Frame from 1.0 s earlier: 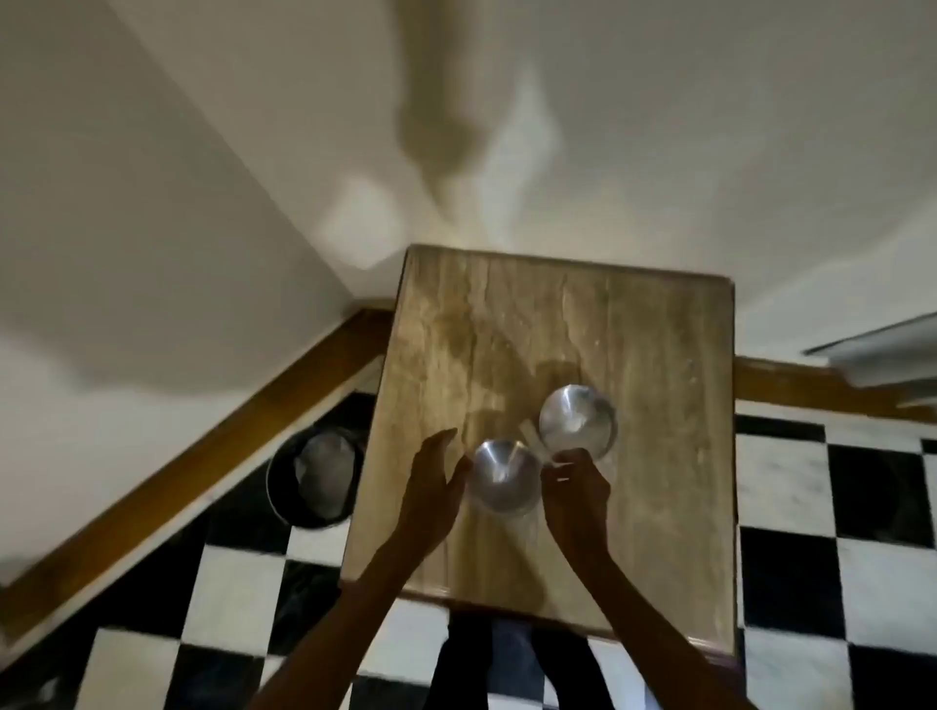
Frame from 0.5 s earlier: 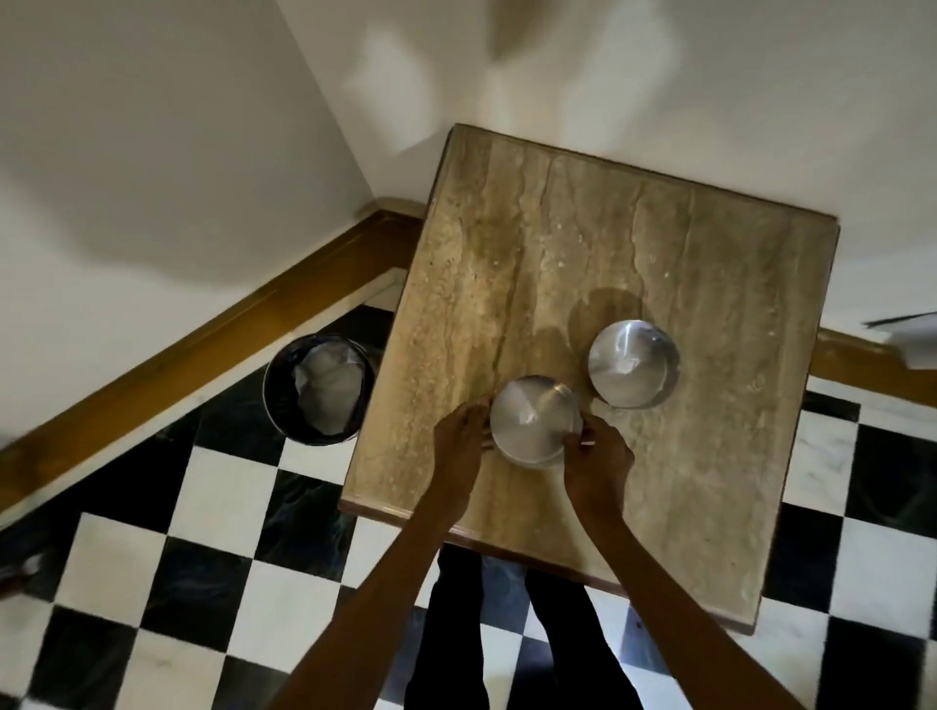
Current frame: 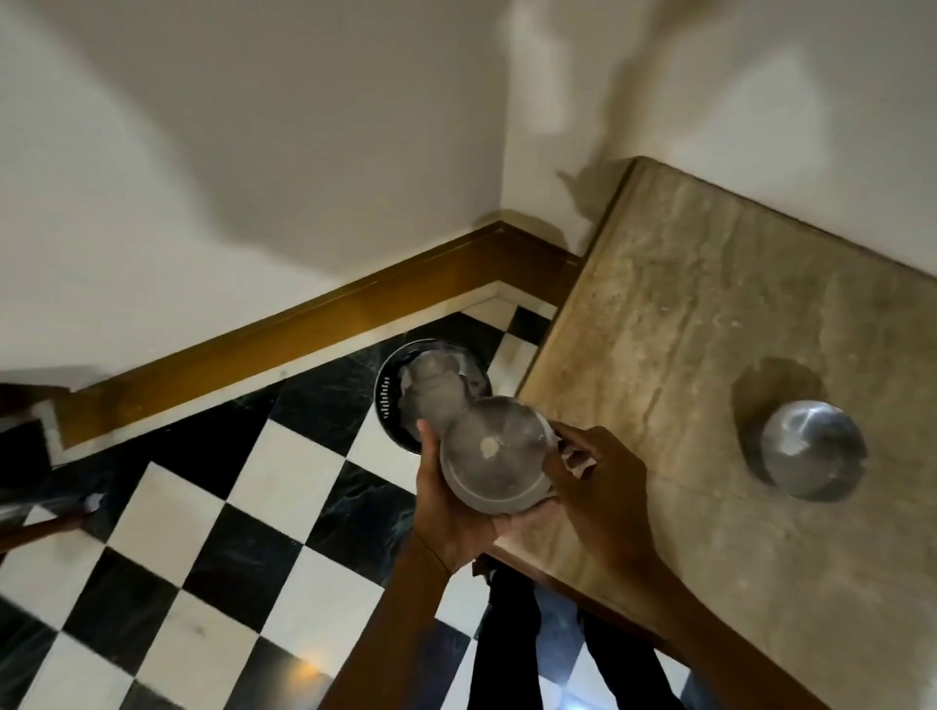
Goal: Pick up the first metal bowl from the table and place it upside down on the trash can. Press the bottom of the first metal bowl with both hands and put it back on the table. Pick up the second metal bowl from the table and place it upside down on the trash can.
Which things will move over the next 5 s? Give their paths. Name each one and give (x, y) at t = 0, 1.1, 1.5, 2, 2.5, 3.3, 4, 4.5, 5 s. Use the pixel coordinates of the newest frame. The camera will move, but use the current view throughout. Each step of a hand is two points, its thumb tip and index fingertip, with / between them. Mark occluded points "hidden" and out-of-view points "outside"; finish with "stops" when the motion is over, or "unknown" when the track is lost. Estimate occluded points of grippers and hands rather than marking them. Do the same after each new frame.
round metal bowl: (498, 455) (417, 397) (425, 394) (429, 399) (431, 390) (679, 356) (745, 280) stops
round metal bowl: (813, 449) (813, 449) (813, 449) (813, 449) (813, 449) (813, 449) (813, 449) (770, 482) (531, 455)
left hand: (437, 421)/(521, 433) (448, 432)/(403, 368) (457, 427)/(412, 367) (464, 435)/(419, 371) (460, 404)/(428, 371) (658, 341)/(667, 343) (737, 365)/(732, 359) (751, 462)/(758, 476) (485, 424)/(562, 442)
right hand: (548, 455)/(544, 431) (413, 437)/(412, 371) (428, 447)/(422, 381) (431, 447)/(429, 377) (448, 401)/(448, 359) (721, 383)/(717, 368) (853, 399)/(855, 385) (841, 502)/(827, 473) (586, 461)/(589, 434)

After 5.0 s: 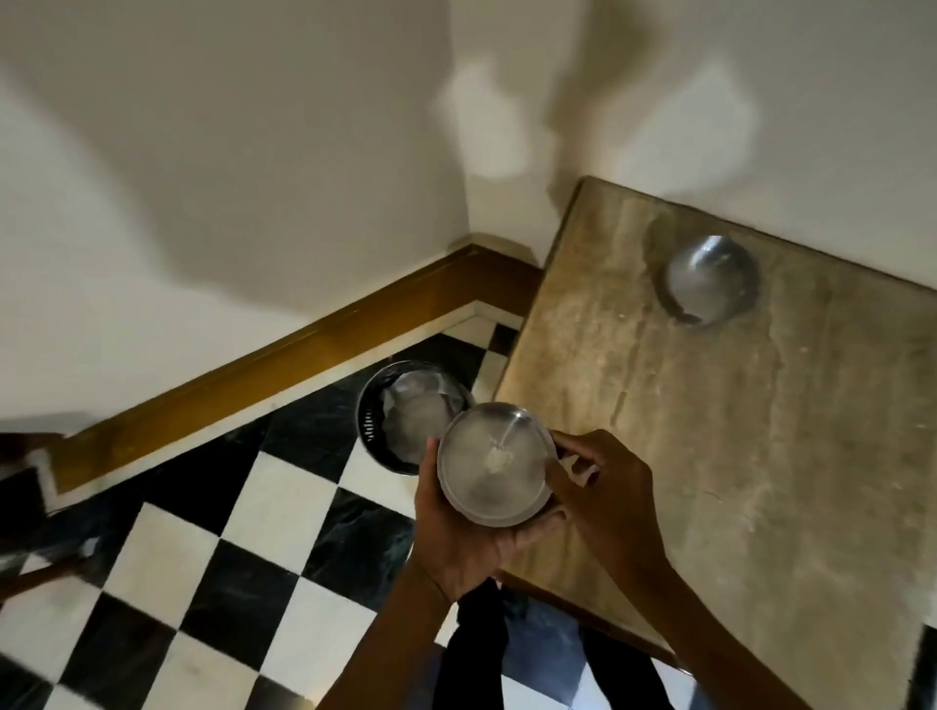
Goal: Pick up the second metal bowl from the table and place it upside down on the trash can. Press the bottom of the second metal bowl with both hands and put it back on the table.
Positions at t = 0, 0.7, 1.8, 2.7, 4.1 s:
round metal bowl: (498, 464) (410, 410) (405, 412) (408, 420) (796, 341)
left hand: (447, 436)/(527, 449) (420, 413)/(383, 394) (430, 441)/(388, 379) (438, 449)/(395, 387) (782, 346)/(775, 340)
right hand: (546, 465)/(546, 439) (411, 401)/(410, 380) (389, 457)/(392, 392) (395, 453)/(405, 393) (832, 382)/(828, 370)

